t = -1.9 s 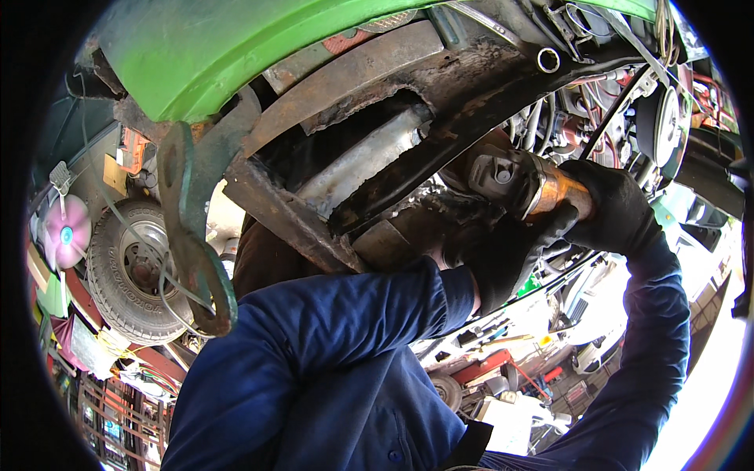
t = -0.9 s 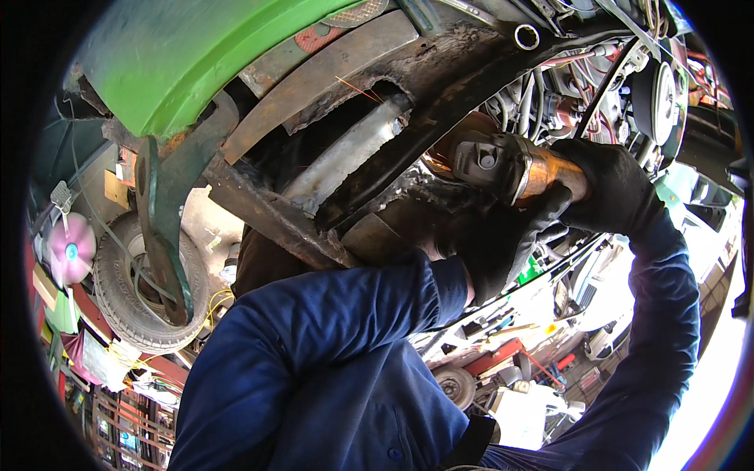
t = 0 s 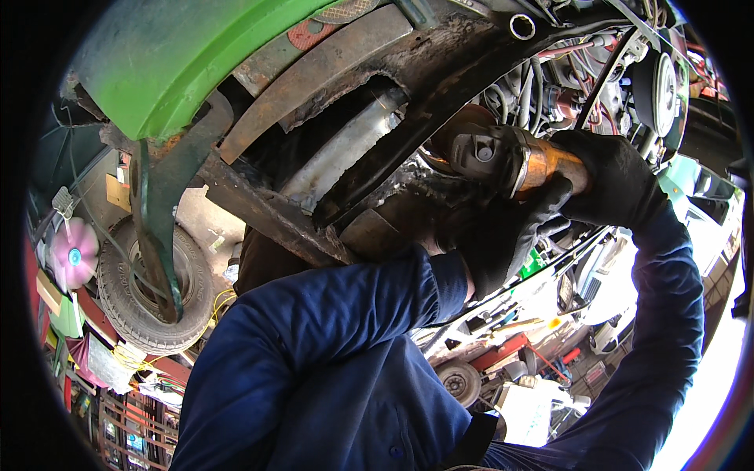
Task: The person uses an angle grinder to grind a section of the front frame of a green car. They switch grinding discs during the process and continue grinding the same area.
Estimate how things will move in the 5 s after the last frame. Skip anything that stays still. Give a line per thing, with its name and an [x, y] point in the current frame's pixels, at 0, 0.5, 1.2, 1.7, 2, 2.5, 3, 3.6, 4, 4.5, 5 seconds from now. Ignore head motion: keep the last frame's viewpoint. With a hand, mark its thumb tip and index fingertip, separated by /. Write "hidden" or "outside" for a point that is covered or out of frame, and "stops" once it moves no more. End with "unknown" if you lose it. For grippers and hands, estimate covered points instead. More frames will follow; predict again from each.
orange angle grinder: [521, 164] [519, 165] [520, 165] [524, 169] [526, 170] [525, 170] [524, 171] [521, 169] [532, 167] [528, 179] [520, 172]
left hand: [553, 181]/[566, 184] [551, 188]/[562, 185] [550, 182]/[568, 184] [552, 202]/[563, 188] [551, 215]/[562, 188] [557, 196]/[567, 185] [559, 211]/[566, 199] [553, 193]/[568, 192] [564, 207]/[576, 201] [563, 210]/[573, 197] [552, 206]/[569, 197]
right hand: [562, 197]/[553, 143] [563, 198]/[553, 144] [562, 198]/[551, 145] [567, 203]/[557, 145] [567, 206]/[560, 146] [568, 211]/[564, 150] [566, 216]/[565, 153] [565, 221]/[565, 158] [570, 227]/[576, 154] [571, 228]/[567, 155] [563, 222]/[560, 149]

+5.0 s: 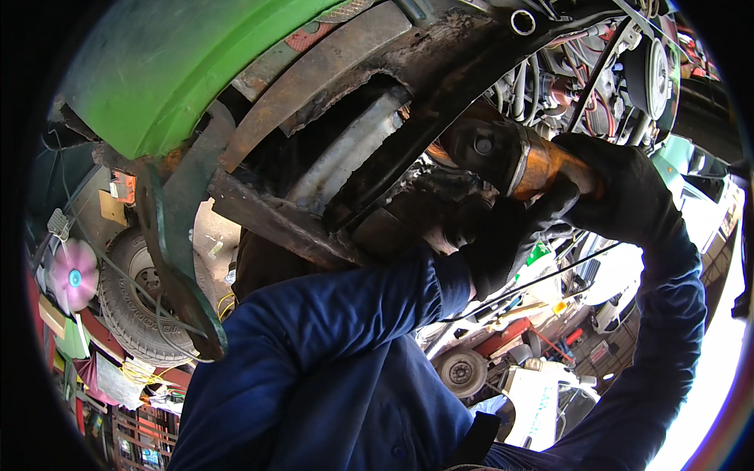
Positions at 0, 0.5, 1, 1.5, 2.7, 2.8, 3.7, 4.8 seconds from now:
orange angle grinder: [521, 162] [516, 161] [515, 157] [515, 157] [556, 219] [558, 236] [548, 211] [584, 338]
left hand: [554, 195]/[569, 185] [551, 211]/[562, 175] [541, 188]/[569, 178] [555, 187]/[569, 181] [570, 273]/[566, 263] [568, 287]/[568, 270] [576, 269]/[565, 270] [542, 377]/[550, 339]
right hand: [565, 210]/[559, 139] [559, 207]/[554, 137] [563, 207]/[560, 136] [558, 216]/[558, 141] [569, 282]/[594, 222] [563, 293]/[589, 238] [556, 274]/[577, 202] [528, 374]/[570, 350]

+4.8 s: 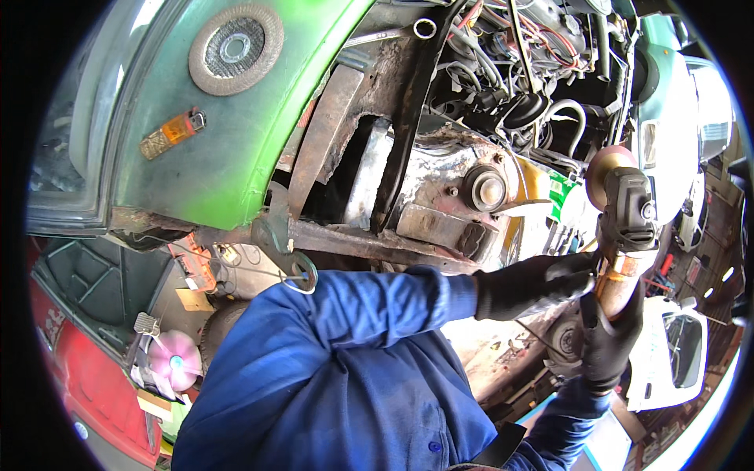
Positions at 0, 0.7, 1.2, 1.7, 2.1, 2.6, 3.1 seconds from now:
orange angle grinder: [624, 245] [587, 242] [575, 227] [586, 243] [561, 244] [355, 262] [327, 257]
left hand: [590, 292]/[597, 259] [422, 299]/[438, 260] [420, 283]/[426, 240] [425, 255]/[426, 211] [521, 319]/[516, 254] [370, 314]/[350, 296] [349, 308]/[312, 289]
right hand: [588, 298]/[620, 263] [568, 267]/[573, 240] [571, 241]/[564, 225] [589, 255]/[573, 235] [567, 285]/[547, 237] [504, 331]/[507, 292] [591, 282]/[589, 270]

